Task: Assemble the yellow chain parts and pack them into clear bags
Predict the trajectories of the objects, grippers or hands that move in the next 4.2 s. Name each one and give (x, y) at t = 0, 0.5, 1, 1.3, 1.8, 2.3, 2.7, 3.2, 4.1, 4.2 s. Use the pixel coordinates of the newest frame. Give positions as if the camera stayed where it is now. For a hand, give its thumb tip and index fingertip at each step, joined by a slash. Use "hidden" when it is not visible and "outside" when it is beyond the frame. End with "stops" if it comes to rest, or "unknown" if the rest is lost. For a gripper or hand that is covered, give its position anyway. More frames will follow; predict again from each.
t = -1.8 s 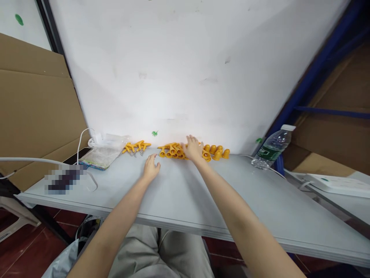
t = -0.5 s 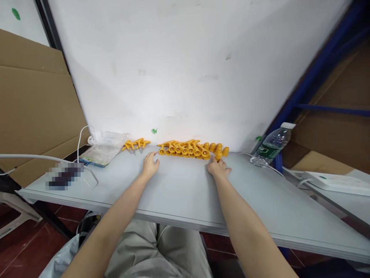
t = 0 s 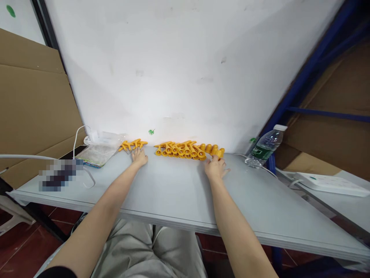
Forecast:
yellow plastic cone sleeve: (218, 154) (205, 149) (191, 144) (183, 141) (167, 162) (168, 162) (165, 159) (166, 158) stops
yellow T-handle with metal spiral: hidden hidden hidden (140, 163) (146, 164) (148, 162) (151, 159) (153, 157) stops
left hand: (145, 157)/(144, 150) (142, 152)/(146, 150) (151, 154)/(155, 153) (155, 165)/(159, 164) (142, 164)/(143, 159) (145, 164)/(146, 161) (149, 161)/(152, 158) (152, 159)/(154, 155) (156, 157)/(156, 153) (156, 157)/(156, 153)

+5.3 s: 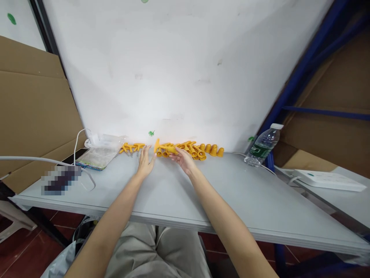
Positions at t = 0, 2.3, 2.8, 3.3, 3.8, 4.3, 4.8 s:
yellow plastic cone sleeve: hidden (215, 151) (217, 156) (205, 143) (180, 148) (175, 150) (170, 155)
left hand: (155, 154)/(152, 146) (154, 157)/(155, 153) (154, 158)/(156, 155) (151, 160)/(153, 158) (140, 158)/(141, 155) (150, 162)/(154, 163) (143, 166)/(149, 161)
right hand: (174, 146)/(174, 150) (210, 154)/(210, 152) (211, 159)/(211, 156) (200, 145)/(206, 141) (179, 154)/(182, 149) (175, 156)/(177, 150) (173, 160)/(172, 154)

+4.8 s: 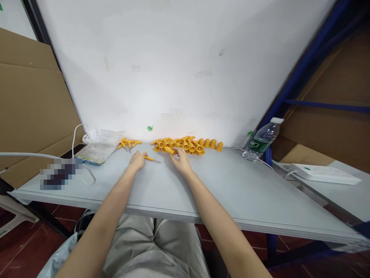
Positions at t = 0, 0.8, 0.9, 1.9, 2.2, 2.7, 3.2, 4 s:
left hand: (142, 161)/(147, 156) (142, 160)/(145, 154) (142, 160)/(146, 154) (150, 155)/(153, 150) (150, 155)/(153, 150) (151, 155)/(153, 151) stops
right hand: (171, 155)/(171, 149) (170, 157)/(168, 151) (170, 157)/(168, 151) (171, 150)/(171, 158) (170, 152)/(172, 160) (171, 148)/(170, 154) (169, 149)/(171, 156) (170, 153)/(170, 151)

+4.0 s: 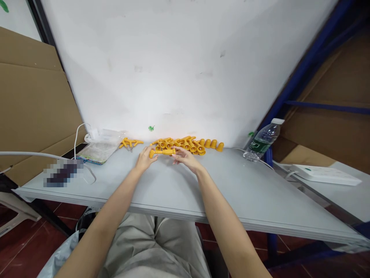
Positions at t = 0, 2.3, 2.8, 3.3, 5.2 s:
yellow plastic cone sleeve: (220, 147) (220, 147) (220, 147) (220, 146) (185, 141)
right hand: (171, 153)/(171, 150) (183, 142)/(181, 135) (223, 147)/(222, 142) (214, 151)/(217, 147) (183, 145)/(188, 141)

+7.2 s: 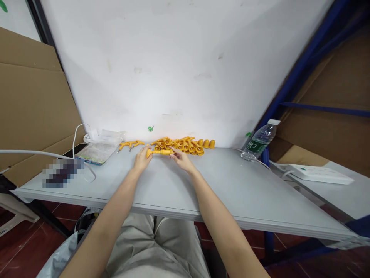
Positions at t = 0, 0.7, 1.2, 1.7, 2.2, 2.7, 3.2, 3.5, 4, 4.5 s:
right hand: (168, 154)/(166, 150) (172, 147)/(172, 160) (170, 150)/(171, 154) (172, 147)/(171, 153) (170, 148)/(173, 155) (170, 151)/(170, 150) (170, 148)/(172, 153) (170, 152)/(171, 151) (171, 146)/(174, 155) (171, 147)/(174, 155)

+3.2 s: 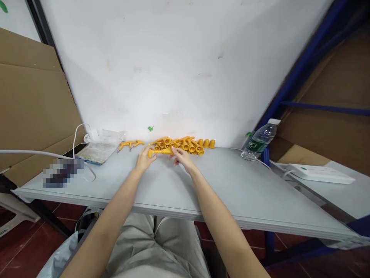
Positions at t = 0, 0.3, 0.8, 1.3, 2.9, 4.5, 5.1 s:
yellow plastic cone sleeve: (166, 151) (166, 151) (169, 153) (167, 151) (179, 138) hidden hidden
yellow T-handle with metal spiral: (152, 153) (152, 153) (153, 153) (152, 153) (175, 131) hidden hidden
left hand: (154, 154)/(153, 150) (154, 154)/(153, 150) (155, 154)/(154, 150) (155, 154)/(153, 149) (156, 157)/(156, 147) (161, 160)/(165, 153) (162, 160)/(166, 154)
right hand: (170, 148)/(172, 152) (170, 152)/(171, 151) (171, 146)/(174, 155) (171, 147)/(174, 154) (176, 139)/(179, 135) unknown

